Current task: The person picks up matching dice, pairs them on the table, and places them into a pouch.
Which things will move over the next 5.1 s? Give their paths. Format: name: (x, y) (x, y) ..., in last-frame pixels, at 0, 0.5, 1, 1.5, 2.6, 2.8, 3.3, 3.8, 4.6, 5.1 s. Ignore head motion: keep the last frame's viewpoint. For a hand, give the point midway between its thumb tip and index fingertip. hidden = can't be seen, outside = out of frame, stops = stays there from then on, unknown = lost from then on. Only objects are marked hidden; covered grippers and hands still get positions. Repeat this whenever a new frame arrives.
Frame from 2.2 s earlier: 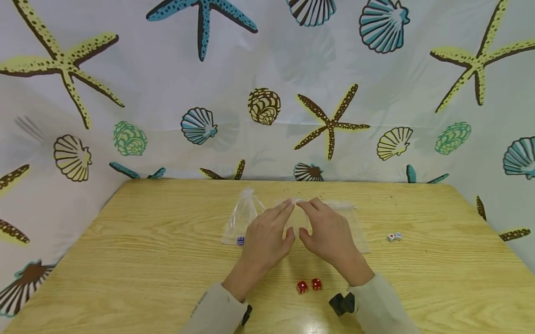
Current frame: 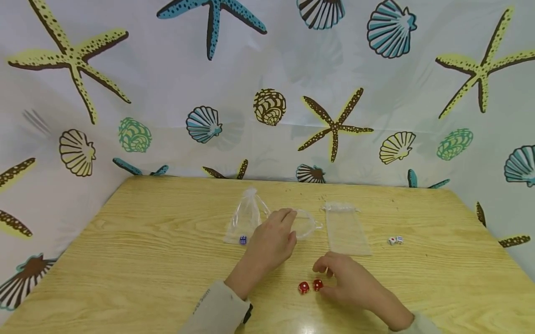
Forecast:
red die: (318, 285) (318, 285) (319, 279) (317, 252) (307, 225) (308, 228) (298, 221) stops
right hand: (299, 270) (299, 276) (301, 269) (298, 246) (289, 221) (290, 222) (292, 220) (292, 220) (297, 237) (290, 257)

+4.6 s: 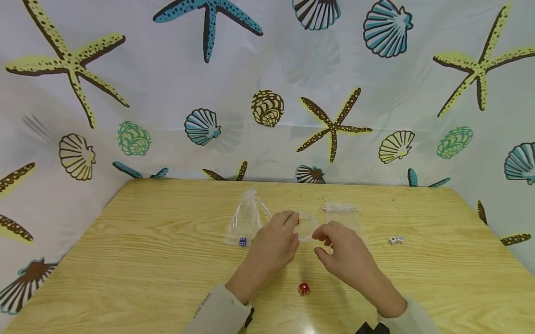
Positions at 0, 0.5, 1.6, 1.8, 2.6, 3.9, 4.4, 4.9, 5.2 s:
red die: (303, 289) (303, 289) (304, 288) (304, 287) (308, 266) (308, 231) (302, 222) (306, 225) (306, 226)
right hand: (296, 238) (290, 258) (286, 277) (287, 278) (290, 259) (290, 226) (291, 226) (291, 227) (293, 221)

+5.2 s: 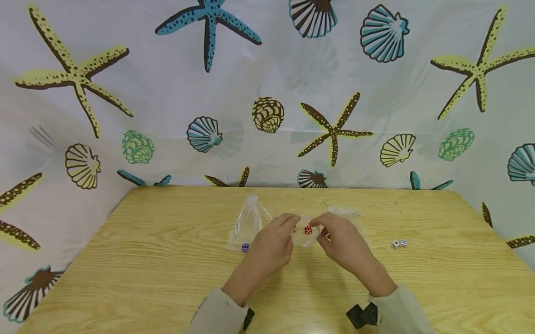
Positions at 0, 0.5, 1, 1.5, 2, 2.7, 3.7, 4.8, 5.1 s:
red die: (293, 230) (294, 232) (291, 234) (293, 236) (291, 235) (288, 239) (285, 259) (290, 247) (290, 246)
red die: (308, 230) (308, 235) (307, 237) (308, 238) (308, 238) (304, 241) (302, 261) (305, 247) (305, 247)
sheer white drawstring pouch: (304, 232) (303, 227) (300, 230) (302, 232) (299, 231) (298, 232) (295, 243) (293, 228) (294, 228)
left hand: (279, 221) (275, 217) (266, 215) (272, 220) (263, 219) (251, 211) (239, 204) (252, 207) (263, 219)
right hand: (295, 226) (298, 215) (303, 218) (303, 219) (307, 217) (316, 218) (324, 214) (308, 210) (298, 221)

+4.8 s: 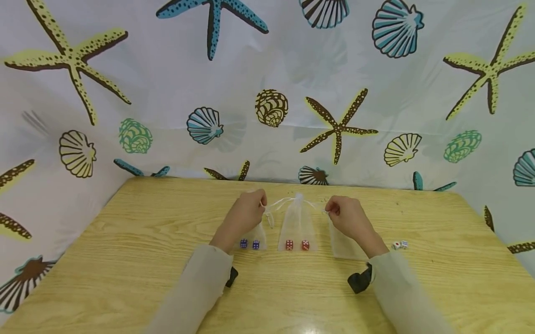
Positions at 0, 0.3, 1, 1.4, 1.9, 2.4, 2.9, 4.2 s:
left hand: (252, 203) (263, 215) (266, 236) (267, 233) (277, 224) (298, 221) (317, 228) (316, 246)
right hand: (309, 208) (298, 218) (290, 232) (292, 231) (308, 226) (334, 229) (356, 232) (372, 239)

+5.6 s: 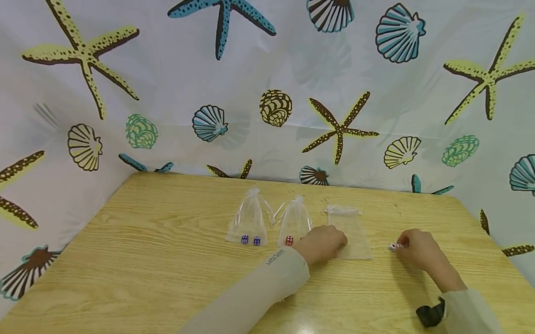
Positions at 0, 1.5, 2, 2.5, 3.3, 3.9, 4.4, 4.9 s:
white die: (400, 246) (337, 296) stops
white die: (392, 247) (392, 247) (392, 247) (392, 247) (392, 247) (392, 246) (393, 245) (374, 258)
right hand: (369, 239) (313, 288) (315, 288) (326, 275) (362, 236) (365, 237) (364, 239) (347, 251)

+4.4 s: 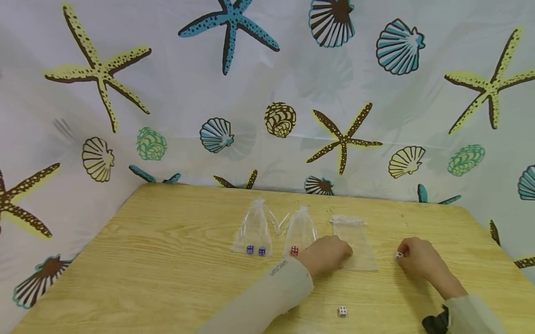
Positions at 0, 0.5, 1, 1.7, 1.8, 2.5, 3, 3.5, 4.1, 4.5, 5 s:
sheer white drawstring pouch: (355, 242) (355, 242) (355, 242) (356, 250) (357, 251) (353, 251) (352, 245) (343, 239) (321, 243) (317, 253) (321, 252)
white die: (400, 254) (381, 267) (358, 295) (354, 305) stops
left hand: (320, 254) (320, 253) (322, 252) (320, 253) (319, 250) (321, 245) (323, 235) (315, 231) (295, 242) (291, 253) (293, 261)
right hand: (371, 248) (353, 260) (334, 286) (330, 294) (329, 294) (330, 291) (338, 273) (345, 256) (327, 238) (310, 228) (308, 223)

